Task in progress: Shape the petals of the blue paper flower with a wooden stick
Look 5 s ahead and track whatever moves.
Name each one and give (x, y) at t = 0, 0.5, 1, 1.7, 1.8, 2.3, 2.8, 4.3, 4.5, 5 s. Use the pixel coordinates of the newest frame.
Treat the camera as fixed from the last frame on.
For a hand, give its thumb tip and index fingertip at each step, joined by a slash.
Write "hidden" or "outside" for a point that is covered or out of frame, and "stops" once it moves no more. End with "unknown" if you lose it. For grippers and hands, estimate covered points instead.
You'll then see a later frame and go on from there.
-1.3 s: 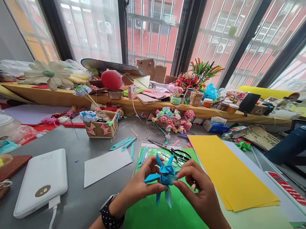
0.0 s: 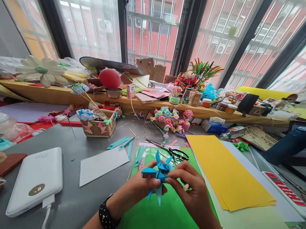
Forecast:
blue paper flower: (161, 174) (160, 176) (159, 183) (159, 185) (158, 186) (159, 202) (157, 205) (162, 172) stops
wooden stick: (186, 187) (184, 188) (189, 191) (189, 197) (190, 197) (192, 203) (190, 204) (191, 198) (190, 196) (190, 192)
left hand: (160, 182)/(165, 167) (158, 182)/(164, 174) (151, 194)/(166, 173) (150, 198)/(165, 176) (149, 199)/(165, 177) (149, 206)/(164, 192) (149, 212)/(166, 194) (161, 183)/(165, 166) (159, 180)/(163, 165) (161, 184)/(164, 165)
right hand: (168, 178)/(167, 180) (168, 179)/(164, 179) (168, 189)/(164, 170) (169, 191)/(164, 173) (168, 193)/(164, 175) (167, 210)/(162, 191) (167, 210)/(163, 193) (172, 184)/(167, 180) (171, 183)/(167, 179) (171, 175)/(170, 178)

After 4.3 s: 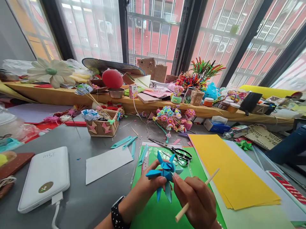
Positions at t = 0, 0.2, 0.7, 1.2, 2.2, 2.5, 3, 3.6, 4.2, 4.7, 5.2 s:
blue paper flower: (167, 171) (166, 170) (166, 171) (161, 172) (166, 184) (165, 165) (163, 160) (166, 166) (166, 167) (165, 167) (167, 170)
wooden stick: (196, 196) (195, 195) (196, 191) (197, 191) (191, 190) (186, 170) (185, 167) (189, 177) (198, 178) (196, 180) (195, 181)
left hand: (166, 182)/(169, 165) (164, 179)/(167, 164) (166, 182)/(168, 164) (158, 183)/(164, 163) (160, 196)/(168, 177) (165, 176)/(166, 158) (167, 167)/(162, 155) (170, 174)/(165, 160) (161, 174)/(166, 172) (162, 171)/(165, 174) (164, 172)/(167, 174)
right hand: (176, 183)/(172, 178) (176, 181)/(172, 177) (176, 174)/(175, 177) (172, 190)/(178, 169) (169, 188)/(171, 185) (183, 173)/(178, 161) (183, 167)/(179, 156) (173, 170)/(173, 173) (170, 172)/(167, 173) (169, 174)/(166, 176) (169, 170)/(170, 178)

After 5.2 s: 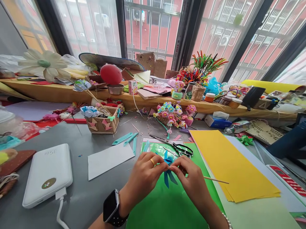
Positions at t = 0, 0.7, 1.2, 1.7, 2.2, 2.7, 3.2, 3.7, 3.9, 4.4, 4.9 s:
blue paper flower: (168, 165) (169, 162) (172, 158) (169, 161) (168, 160) (168, 161) (169, 161) (169, 161) (169, 161) (168, 164) (170, 166)
wooden stick: (197, 175) (198, 173) (195, 170) (190, 171) (189, 171) (190, 172) (190, 171) (190, 172) (189, 172) (193, 187) (191, 185)
left hand: (166, 167)/(168, 169) (164, 165)/(169, 167) (172, 177)/(161, 144) (173, 174)/(166, 151) (173, 167)/(168, 152) (174, 169)/(169, 154) (174, 172)/(168, 154) (174, 172)/(169, 154) (176, 172)/(170, 154) (175, 173)/(168, 154) (178, 177)/(171, 158)
right hand: (171, 165)/(171, 172) (172, 165)/(169, 169) (178, 164)/(176, 166) (175, 167)/(172, 168) (175, 165)/(172, 165) (175, 166)/(171, 166) (175, 167)/(172, 166) (174, 168)/(171, 168) (175, 167)/(172, 169) (176, 169)/(174, 169) (177, 169)/(177, 172)

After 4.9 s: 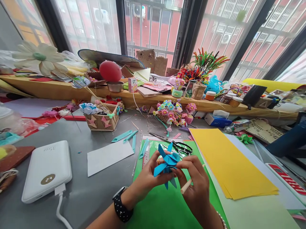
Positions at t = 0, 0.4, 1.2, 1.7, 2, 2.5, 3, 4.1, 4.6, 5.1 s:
blue paper flower: (170, 163) (170, 164) (167, 166) (170, 175) (170, 182) (166, 176) (169, 177) (163, 164) (161, 154) (161, 154)
wooden stick: (190, 182) (190, 184) (197, 182) (196, 188) (196, 192) (195, 191) (193, 190) (196, 185) (189, 180) (194, 177)
left hand: (177, 174)/(171, 155) (176, 177)/(171, 157) (165, 179)/(167, 157) (165, 189)/(171, 167) (163, 197)/(171, 174) (159, 188)/(169, 169) (163, 187)/(173, 169) (144, 148)/(165, 165) (165, 162)/(164, 154) (163, 163)/(166, 160)
right hand: (176, 166)/(176, 169) (178, 166)/(178, 171) (172, 174)/(178, 160) (172, 186)/(175, 172) (171, 196)/(174, 181) (171, 187)/(173, 177) (175, 176)/(173, 180) (178, 167)/(176, 168) (168, 169)/(169, 169) (178, 164)/(174, 157)

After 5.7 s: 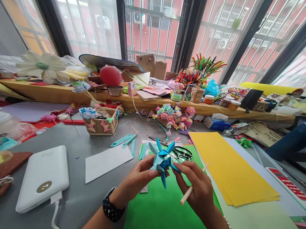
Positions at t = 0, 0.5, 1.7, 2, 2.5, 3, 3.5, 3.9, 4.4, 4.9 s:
blue paper flower: (162, 161) (163, 156) (163, 164) (163, 164) (163, 168) (163, 169) (164, 170) (166, 184) (167, 187) (167, 183)
wooden stick: (193, 186) (189, 184) (188, 185) (187, 185) (187, 185) (186, 185) (185, 183) (188, 185) (188, 186) (188, 188)
left hand: (159, 173)/(166, 168) (160, 164)/(162, 153) (162, 174)/(170, 170) (163, 174)/(167, 174) (165, 178)/(169, 177) (165, 180)/(170, 178) (165, 170)/(167, 173) (167, 174)/(166, 179) (166, 181)/(165, 181) (164, 179)/(166, 181)
right hand: (178, 170)/(174, 166) (166, 182)/(170, 173) (171, 170)/(171, 170) (172, 171)/(170, 171) (172, 170)/(172, 176) (173, 170)/(171, 176) (171, 171)/(170, 173) (170, 178)/(170, 175) (169, 180)/(171, 180) (169, 180)/(171, 178)

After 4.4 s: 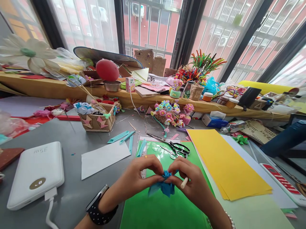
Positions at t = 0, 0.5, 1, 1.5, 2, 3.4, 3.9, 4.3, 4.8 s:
blue paper flower: (164, 183) (165, 179) (165, 178) (165, 180) (165, 186) (164, 178) (166, 176) (165, 171) (165, 171)
wooden stick: (185, 181) (185, 183) (190, 187) (189, 187) (189, 185) (186, 185) (189, 186) (189, 190) (192, 190)
left hand: (163, 177)/(162, 177) (161, 175)/(164, 177) (162, 176)/(165, 180) (162, 179)/(164, 181) (161, 183)/(162, 181) (162, 176)/(162, 179) (161, 175)/(165, 177) (158, 174)/(164, 178) (158, 170)/(163, 176)
right hand: (167, 176)/(169, 176) (167, 176)/(169, 174) (170, 177)/(170, 176) (168, 179)/(169, 180) (168, 182)/(170, 182) (172, 178)/(170, 177) (172, 176)/(169, 176) stops

